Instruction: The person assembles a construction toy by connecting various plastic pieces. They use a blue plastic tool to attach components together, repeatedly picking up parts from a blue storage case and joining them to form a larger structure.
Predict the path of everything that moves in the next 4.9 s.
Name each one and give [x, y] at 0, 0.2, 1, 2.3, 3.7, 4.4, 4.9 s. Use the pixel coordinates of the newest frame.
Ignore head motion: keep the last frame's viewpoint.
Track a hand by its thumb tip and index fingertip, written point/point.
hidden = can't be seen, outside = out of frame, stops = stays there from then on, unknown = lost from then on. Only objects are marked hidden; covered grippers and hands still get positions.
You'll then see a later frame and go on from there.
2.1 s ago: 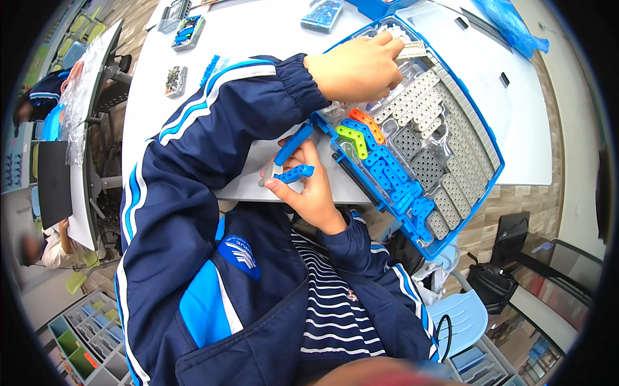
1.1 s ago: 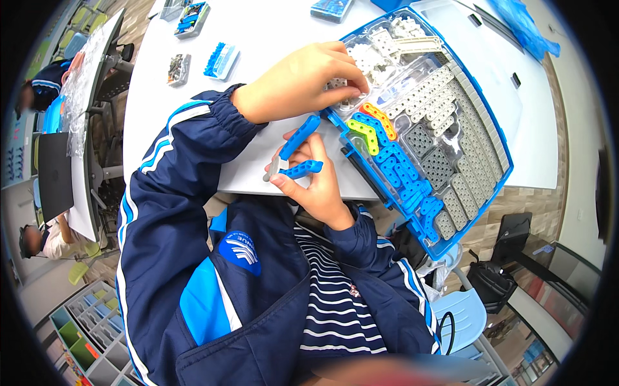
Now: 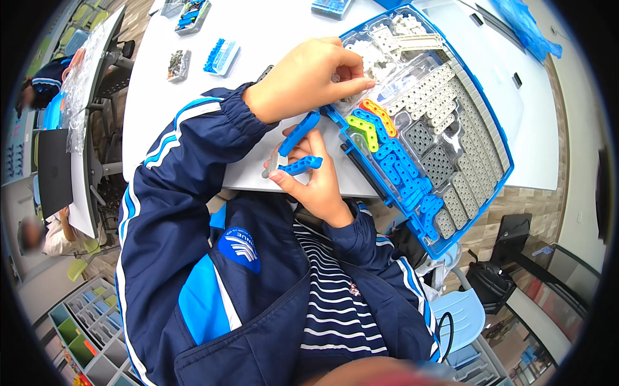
blue and gray pin-puller pliers: [287, 157] [287, 157] [292, 156] [302, 154] stops
left hand: [360, 85]/[354, 75] [349, 79]/[349, 68] [233, 6]/outside outside outside outside outside
right hand: [269, 176]/[288, 129] [269, 175]/[287, 130] [275, 172]/[291, 133] [287, 170]/[295, 136] [287, 169]/[294, 134] [287, 169]/[293, 135] [289, 165]/[295, 131]

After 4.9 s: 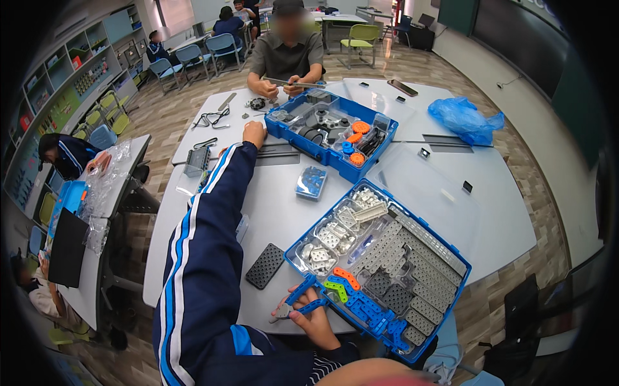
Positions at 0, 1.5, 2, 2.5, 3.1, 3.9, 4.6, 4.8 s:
blue and gray pin-puller pliers: [296, 305] [297, 307] [299, 306] [300, 306] [301, 308] [298, 310] [302, 311] [314, 314]
white plastic corner connector: hidden hidden hidden [282, 272] [284, 267] [295, 247] [278, 249] [279, 256]
left hand: [267, 129]/[258, 130] [319, 235]/[321, 233] [318, 244]/[322, 236] [272, 277]/[290, 263] [278, 264]/[289, 265] [310, 249]/[308, 241] [280, 251]/[294, 231] [276, 258]/[283, 241]
right hand: [287, 314]/[290, 290] [293, 313]/[294, 287] [291, 313]/[295, 287] [293, 316]/[304, 285] [290, 317]/[302, 287] [286, 321]/[296, 290] [292, 324]/[303, 288] [293, 336]/[331, 288]

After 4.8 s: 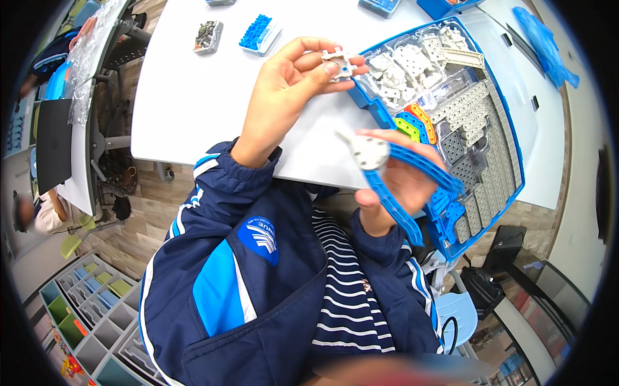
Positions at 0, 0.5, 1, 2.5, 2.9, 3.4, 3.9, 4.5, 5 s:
blue and gray pin-puller pliers: [387, 167] [401, 137] [411, 123] [402, 121] [392, 117] [503, 184] [375, 140] [355, 180] [371, 165]
white plastic corner connector: [339, 65] [334, 86] [337, 99] [320, 93] [320, 106] [223, 62] [285, 104] [311, 108] [319, 107]
small blue connector pin: [345, 69] [342, 97] hidden hidden [335, 121] [318, 118] [296, 115] [321, 121] [322, 117]
left hand: [338, 65]/[347, 46] [321, 88]/[358, 74] [320, 91]/[359, 84] [309, 84]/[335, 78] [309, 94]/[329, 94] [208, 51]/[237, 27] [267, 99]/[306, 83] [307, 104]/[336, 93] [307, 97]/[341, 90]
right hand: [353, 201]/[413, 133] [380, 182]/[439, 105] [450, 143]/[417, 102] [415, 148]/[418, 89] [435, 119]/[392, 96] [526, 230]/[512, 149] [365, 182]/[409, 95] [343, 275]/[414, 138] [333, 214]/[425, 133]

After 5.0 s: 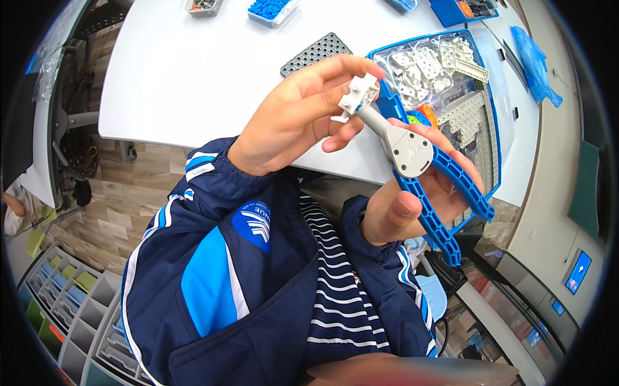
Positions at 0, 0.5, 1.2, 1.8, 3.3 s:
blue and gray pin-puller pliers: [423, 169] [396, 198] [443, 145] [425, 156] [355, 141]
white plastic corner connector: [357, 96] [394, 105] [386, 113] [305, 105] outside
small blue connector pin: [359, 108] [372, 116] [389, 127] [361, 109] hidden
left hand: [354, 85]/[377, 83] [372, 121]/[397, 90] [371, 129]/[381, 107] [315, 74]/[337, 90] outside
right hand: [401, 218]/[460, 144] [336, 192]/[435, 177] [467, 165]/[436, 116] [401, 163]/[428, 112] [320, 145]/[345, 121]

